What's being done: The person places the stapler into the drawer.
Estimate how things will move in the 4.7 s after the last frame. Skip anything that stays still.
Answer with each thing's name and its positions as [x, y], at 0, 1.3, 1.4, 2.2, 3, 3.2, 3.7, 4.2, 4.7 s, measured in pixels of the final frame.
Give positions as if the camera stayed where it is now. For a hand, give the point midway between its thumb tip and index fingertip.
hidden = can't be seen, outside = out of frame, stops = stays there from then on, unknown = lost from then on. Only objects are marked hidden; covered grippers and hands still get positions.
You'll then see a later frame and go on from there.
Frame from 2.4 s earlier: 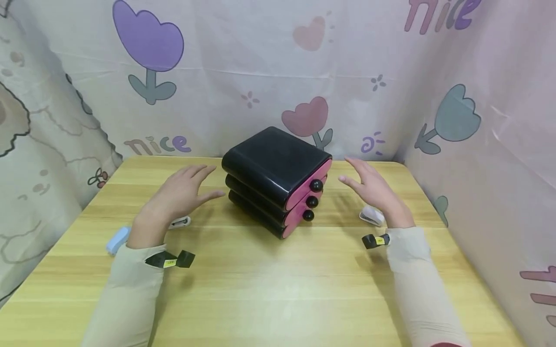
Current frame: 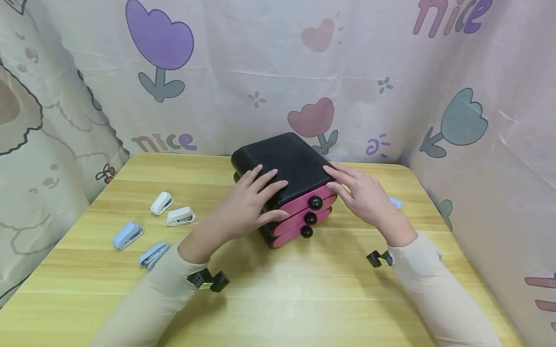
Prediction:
black and pink drawer cabinet: [283, 183] [281, 183] [280, 181] [278, 171] stops
pink drawer with black knob: [309, 199] [285, 201] [283, 199] [278, 187] [278, 188] [278, 188] [278, 188] [279, 187] [280, 194]
left hand: [281, 200] [250, 185] [249, 182] [244, 168] [258, 189] [265, 194] [277, 202] [279, 192] [278, 199]
right hand: [322, 178] [309, 188] [307, 187] [296, 166] [289, 162] stops

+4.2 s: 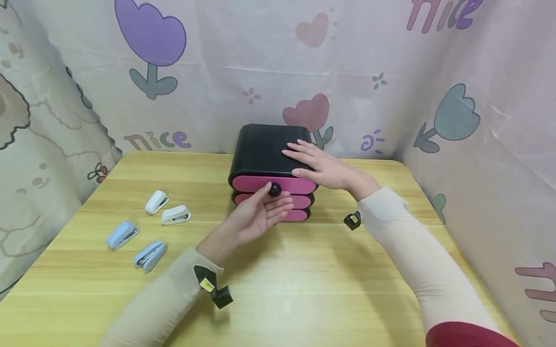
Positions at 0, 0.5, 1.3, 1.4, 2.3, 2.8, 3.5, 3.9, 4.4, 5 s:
pink drawer with black knob: [275, 184] [275, 191] [276, 208] [274, 208] [275, 214] stops
left hand: [274, 189] [273, 196] [275, 223] [274, 224] [277, 236] [268, 238] [243, 243] [218, 245] [189, 234] [167, 238]

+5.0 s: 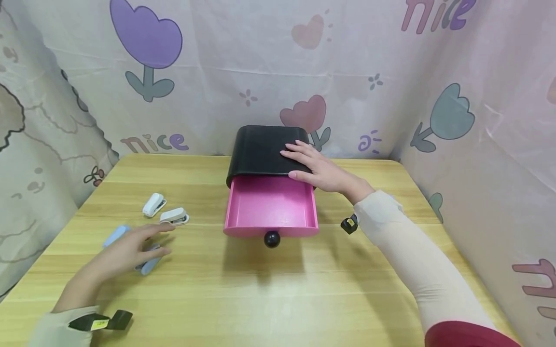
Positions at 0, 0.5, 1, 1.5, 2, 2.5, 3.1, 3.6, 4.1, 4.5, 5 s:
light blue mini stapler: [149, 261] [149, 261] [150, 257] [155, 245] [162, 243] [164, 242] [168, 238] [175, 229] [195, 204] [222, 196] [248, 199]
left hand: [165, 240] [150, 246] [147, 251] [153, 246] [161, 244] [164, 244] [165, 239] [172, 228] [189, 207] [216, 200] [247, 204]

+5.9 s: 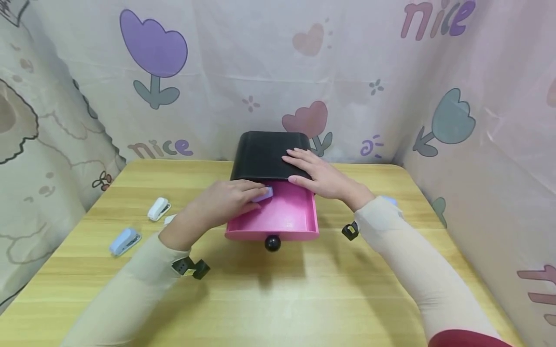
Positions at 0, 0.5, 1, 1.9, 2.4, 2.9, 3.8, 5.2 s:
white mini stapler: [169, 220] [169, 220] [169, 220] [169, 220] [169, 220] [169, 220] [183, 215] [187, 221]
left hand: [258, 202] [251, 197] [252, 200] [211, 202] [193, 209] [182, 215] [177, 216] [180, 219]

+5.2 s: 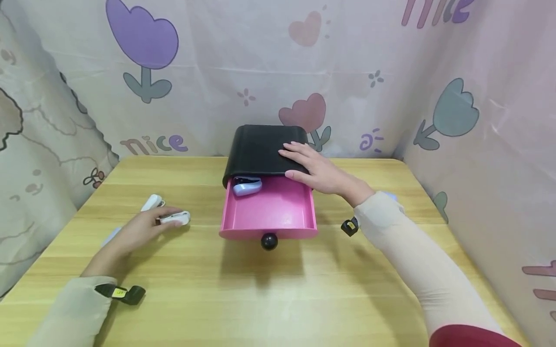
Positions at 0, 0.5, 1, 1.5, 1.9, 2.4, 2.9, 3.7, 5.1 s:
white mini stapler: [175, 219] [182, 199] [201, 184] [231, 186] [254, 192] [275, 194] [280, 194] [280, 186] [276, 186]
left hand: [172, 217] [182, 199] [198, 186] [227, 189] [253, 197] [275, 199] [276, 197] [267, 193] [210, 187]

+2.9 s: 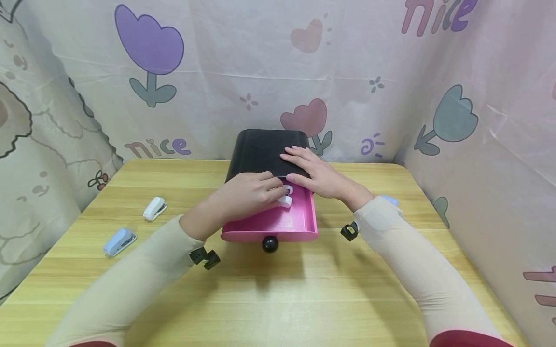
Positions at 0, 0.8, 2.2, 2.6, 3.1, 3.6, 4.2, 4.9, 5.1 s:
left hand: [278, 200] [269, 196] [213, 189] [184, 191] [149, 198] [145, 200] [146, 204] [154, 206] [159, 208]

